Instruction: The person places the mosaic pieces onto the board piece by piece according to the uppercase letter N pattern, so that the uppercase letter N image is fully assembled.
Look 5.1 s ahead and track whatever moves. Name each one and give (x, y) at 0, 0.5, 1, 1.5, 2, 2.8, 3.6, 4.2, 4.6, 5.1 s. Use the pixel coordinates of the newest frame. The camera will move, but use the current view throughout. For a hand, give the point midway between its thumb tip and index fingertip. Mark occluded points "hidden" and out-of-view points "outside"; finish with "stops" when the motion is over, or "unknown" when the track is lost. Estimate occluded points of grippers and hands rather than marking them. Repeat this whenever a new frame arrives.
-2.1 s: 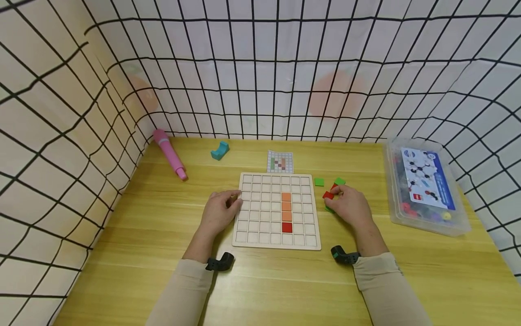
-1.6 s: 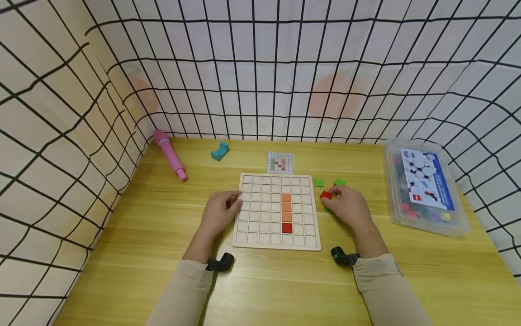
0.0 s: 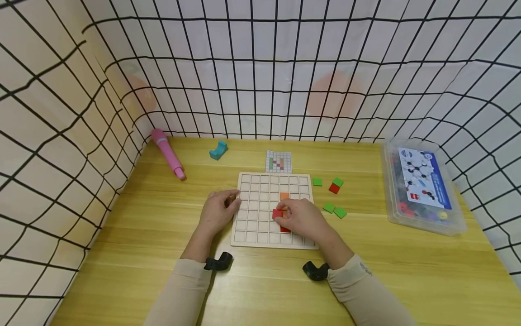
right hand: (279, 216) (277, 217) (276, 216) (281, 213) (302, 200) (336, 191) stops

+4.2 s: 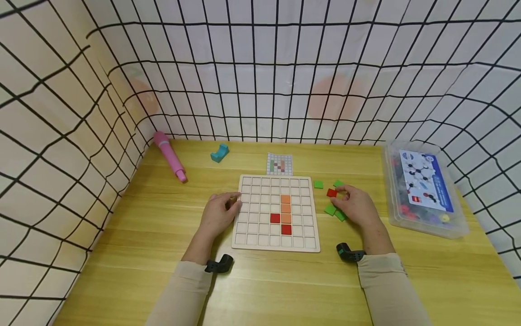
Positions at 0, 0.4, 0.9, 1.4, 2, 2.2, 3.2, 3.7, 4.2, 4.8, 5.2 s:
red square tile: (331, 193) (331, 193) (328, 191) (310, 193) (291, 200) (287, 201) (269, 207) stops
right hand: (337, 194) (337, 195) (335, 192) (316, 195) (295, 203) (291, 204) (273, 208) (271, 208) (270, 206) (290, 202) (315, 205)

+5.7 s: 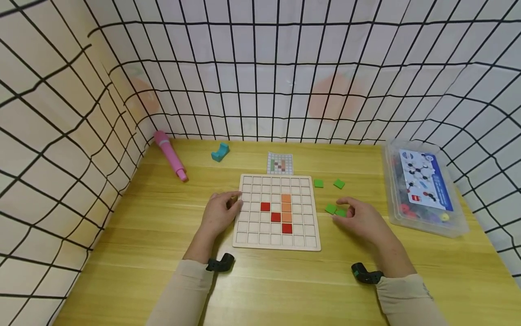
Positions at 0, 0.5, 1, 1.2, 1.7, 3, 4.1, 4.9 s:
green square tile: (341, 213) (341, 213) (342, 213) (342, 214) (342, 213) (306, 202) (270, 201) (257, 196)
right hand: (337, 210) (344, 214) (344, 215) (344, 216) (346, 215) (310, 204) (273, 202) (262, 196)

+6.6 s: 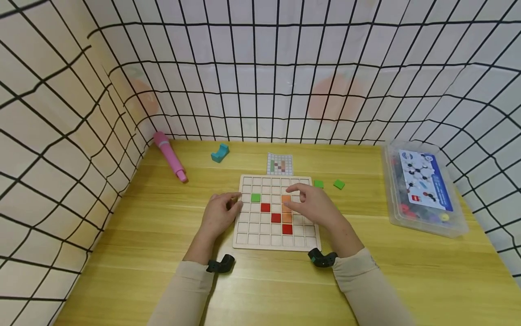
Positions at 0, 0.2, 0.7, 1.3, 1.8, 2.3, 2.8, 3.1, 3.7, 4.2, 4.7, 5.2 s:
green square tile: (330, 209) (330, 209) (330, 209) (330, 209) (330, 209) (331, 209) (324, 206) (315, 206) (290, 209) (273, 211) (259, 210) (256, 207)
right hand: (289, 198) (302, 200) (324, 206) (334, 209) (334, 210) (335, 210) (330, 206) (319, 206) (294, 210) (277, 211) (264, 210) (260, 207)

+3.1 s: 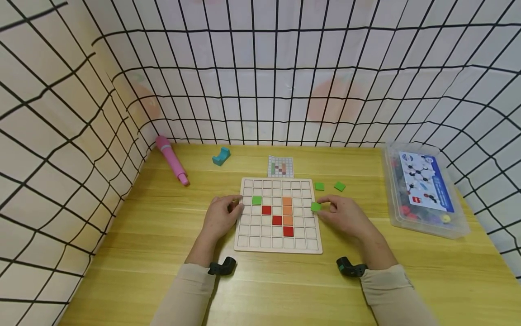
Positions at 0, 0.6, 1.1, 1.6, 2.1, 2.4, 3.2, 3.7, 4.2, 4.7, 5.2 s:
green square tile: (316, 207) (291, 211) (274, 213) (260, 212) (257, 210) stops
right hand: (320, 207) (295, 212) (278, 213) (265, 212) (261, 209) (261, 209) (277, 199) (308, 191) (323, 186) stops

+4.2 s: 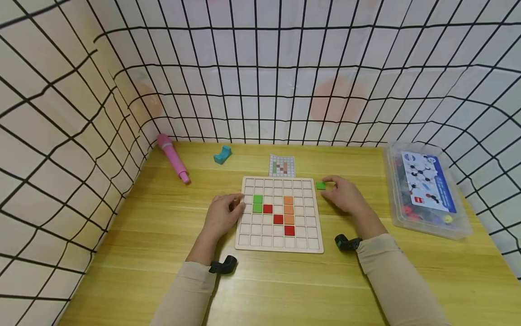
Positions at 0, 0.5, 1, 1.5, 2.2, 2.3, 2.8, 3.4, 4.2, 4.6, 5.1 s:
green square tile: (321, 186) (321, 185) (321, 186) (321, 186) (313, 187) (310, 188) (295, 199) (277, 212) (256, 218) stops
right hand: (324, 186) (325, 184) (326, 186) (326, 186) (317, 188) (314, 189) (299, 201) (280, 213) (262, 219) (261, 218) (265, 214)

